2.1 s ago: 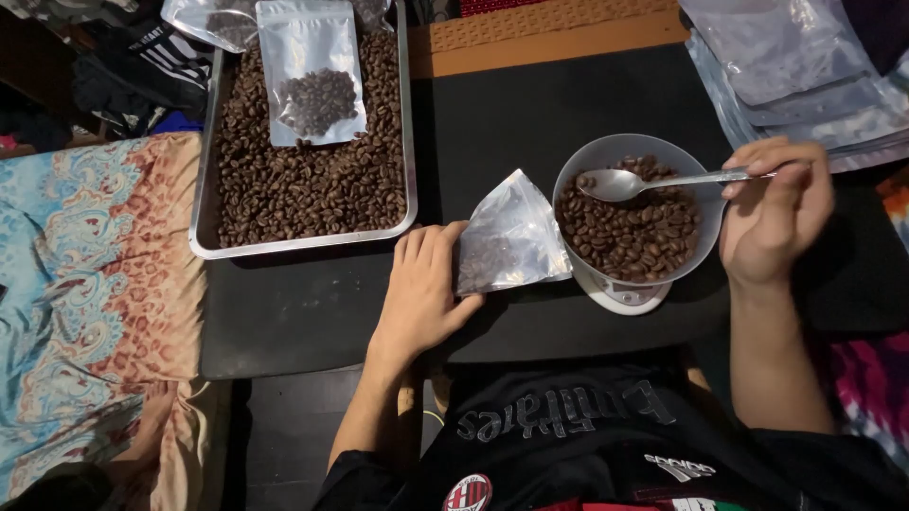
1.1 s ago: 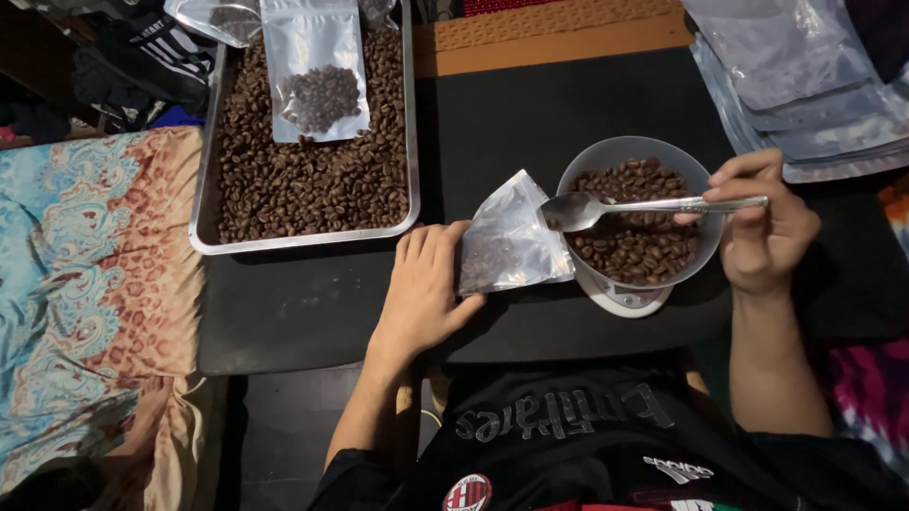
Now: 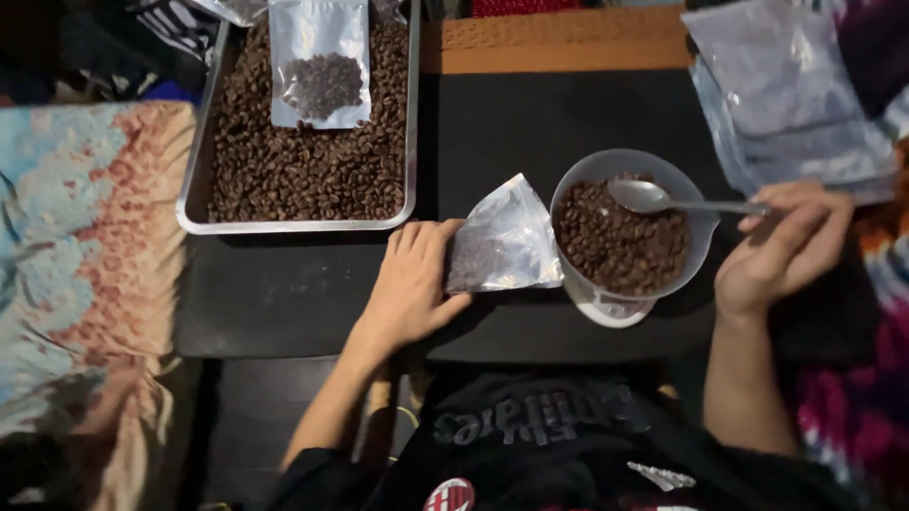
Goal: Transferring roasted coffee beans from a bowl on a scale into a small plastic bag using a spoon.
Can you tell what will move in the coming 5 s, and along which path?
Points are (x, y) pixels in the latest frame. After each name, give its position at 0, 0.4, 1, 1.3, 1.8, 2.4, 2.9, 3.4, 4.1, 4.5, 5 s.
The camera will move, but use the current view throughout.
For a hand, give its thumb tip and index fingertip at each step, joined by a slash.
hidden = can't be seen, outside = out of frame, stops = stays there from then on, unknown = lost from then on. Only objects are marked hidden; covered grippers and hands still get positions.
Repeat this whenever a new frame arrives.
metal spoon: (685, 204) (700, 210) (669, 197) (670, 195) (664, 190) (677, 192) (676, 178) (661, 189) (673, 205) (672, 194) (666, 181)
left hand: (473, 294)/(460, 225) (479, 283)/(463, 219) (473, 283)/(462, 216) (468, 277)/(457, 209) (470, 276)/(456, 213) (480, 278)/(465, 215) stops
right hand: (821, 206)/(783, 210) (832, 210)/(793, 216) (792, 172)/(759, 187) (777, 173)/(748, 184) (780, 175)/(743, 184) (799, 170)/(764, 180) (791, 166)/(757, 171) (787, 161)/(751, 172) (807, 174)/(777, 187) (781, 167)/(760, 182) (781, 165)/(754, 171)

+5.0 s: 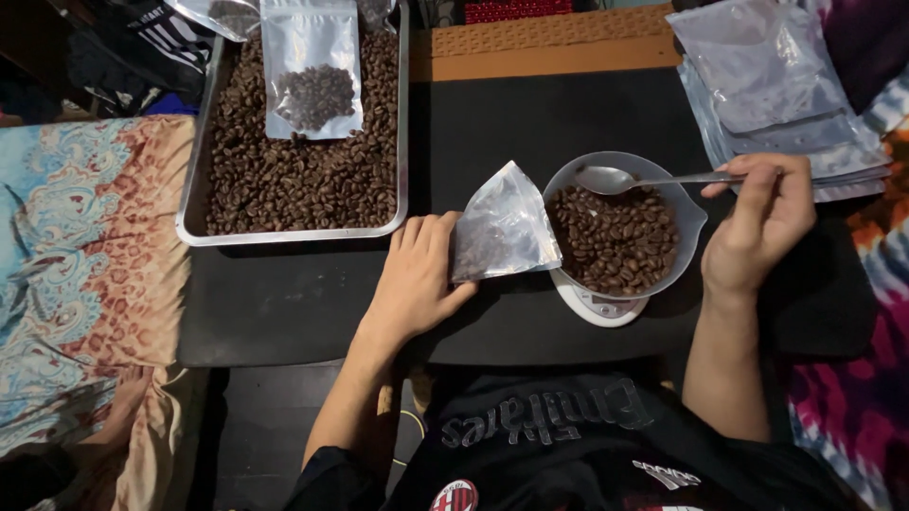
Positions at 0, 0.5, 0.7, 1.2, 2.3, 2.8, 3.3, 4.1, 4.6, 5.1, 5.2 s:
metal spoon: (655, 182) (654, 180) (642, 189) (623, 209) (662, 187) (660, 177) (649, 187) (639, 210) (654, 202) (658, 191) (659, 186)
right hand: (767, 163)/(741, 170) (772, 164)/(743, 169) (763, 166)/(731, 168) (712, 210)/(680, 197) (761, 175)/(743, 179) (780, 160)/(752, 162) (777, 160)/(740, 164) (746, 198)/(715, 192) (768, 172)/(739, 185) (764, 172)/(745, 175) (770, 172)/(750, 174)

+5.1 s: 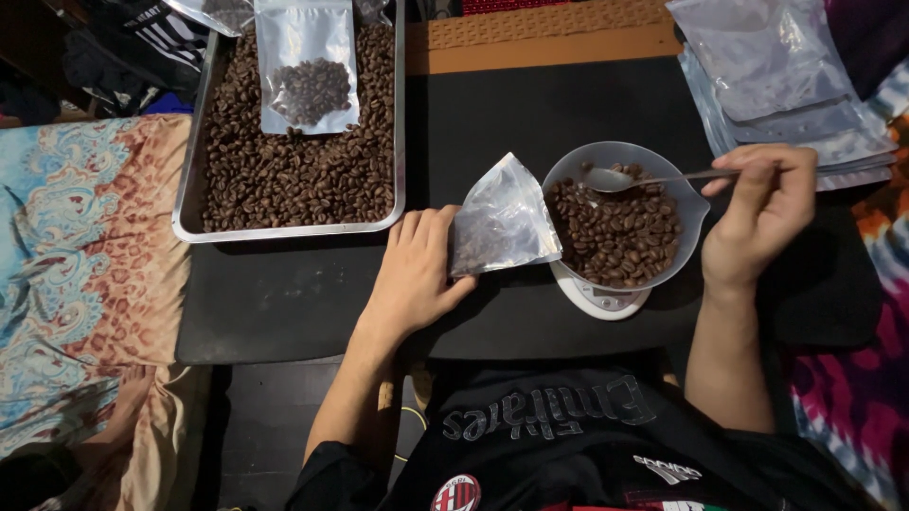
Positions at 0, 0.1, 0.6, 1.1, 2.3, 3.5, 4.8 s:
metal spoon: (659, 179) (660, 174) (664, 166) (663, 165) (668, 186) (660, 167) (681, 183)
right hand: (766, 158)/(747, 161) (772, 157)/(752, 161) (782, 150)/(759, 156) (781, 149)/(757, 154) (799, 157)/(776, 171) (778, 144)/(759, 150) (807, 167)/(787, 173)

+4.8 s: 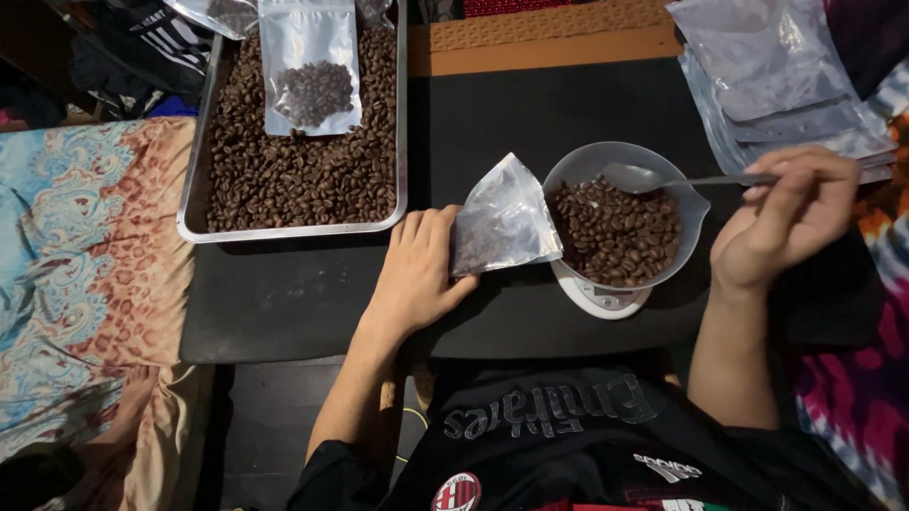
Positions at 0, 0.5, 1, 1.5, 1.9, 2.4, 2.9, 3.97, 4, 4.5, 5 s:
metal spoon: (682, 182) (677, 184) (642, 184) (645, 177) (657, 169) (652, 172) (665, 187) (671, 174) (671, 174) (673, 166) (680, 159)
right hand: (807, 165)/(788, 171) (796, 160)/(782, 167) (739, 154)/(719, 156) (729, 154)/(706, 159) (748, 151)/(722, 155) (749, 175)/(714, 169) (774, 154)/(749, 165) (757, 141)/(739, 154) (757, 140)/(740, 153) (763, 144)/(745, 150) (776, 143)/(755, 141)

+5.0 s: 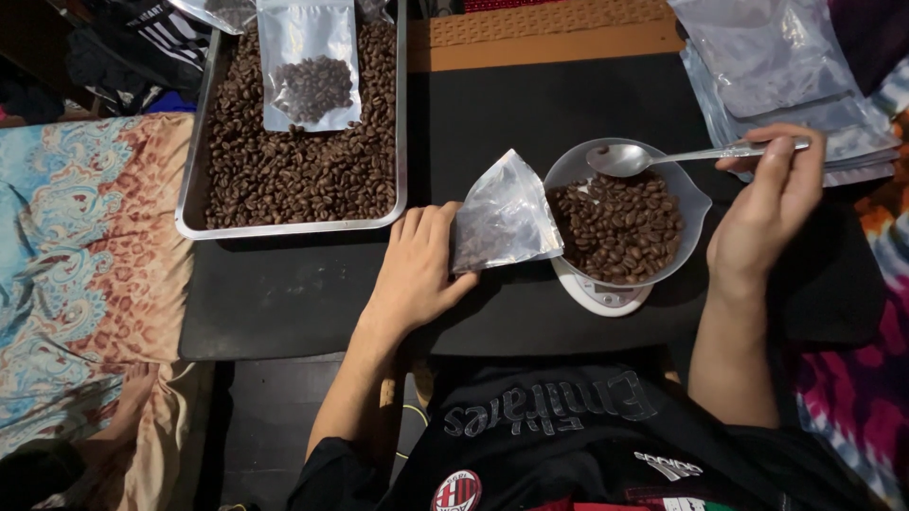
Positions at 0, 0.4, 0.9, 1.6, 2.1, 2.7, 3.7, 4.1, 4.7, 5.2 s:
metal spoon: (682, 156) (642, 174) (667, 188) (657, 174) (660, 166) (668, 160) (665, 185) (654, 176) (668, 187) (665, 177)
right hand: (779, 140)/(757, 138) (736, 173)/(709, 169) (779, 150)/(751, 169) (741, 154)/(726, 161) (748, 149)/(727, 152) (767, 146)/(743, 147) (760, 149)/(743, 163) (738, 148)/(723, 156) (771, 148)/(748, 162) (759, 148)/(740, 159)

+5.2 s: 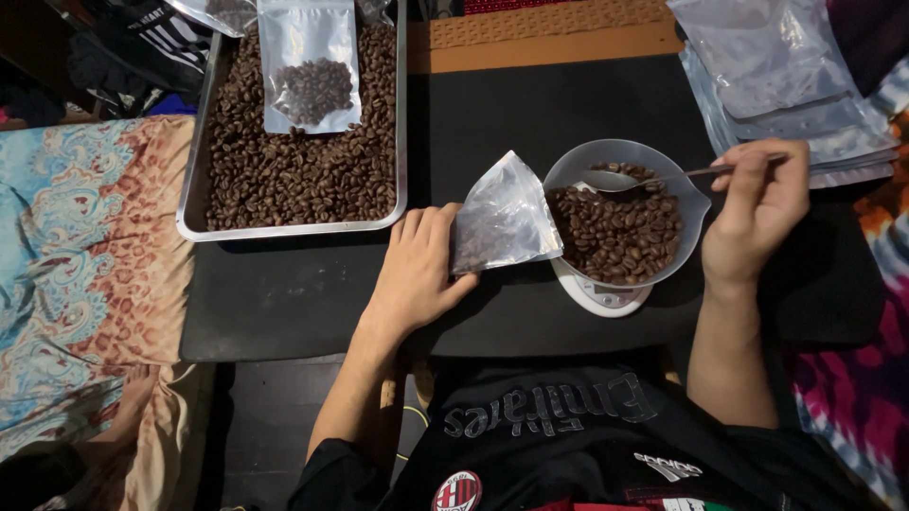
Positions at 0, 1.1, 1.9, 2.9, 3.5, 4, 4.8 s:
metal spoon: (665, 177) (664, 162) (631, 176) (667, 187) (658, 180) (661, 166) (660, 178)
right hand: (758, 148)/(739, 160) (757, 146)/(741, 147) (716, 166)/(693, 160) (770, 150)/(750, 163) (738, 153)/(725, 161) (751, 149)/(736, 151) (748, 178)/(732, 172)

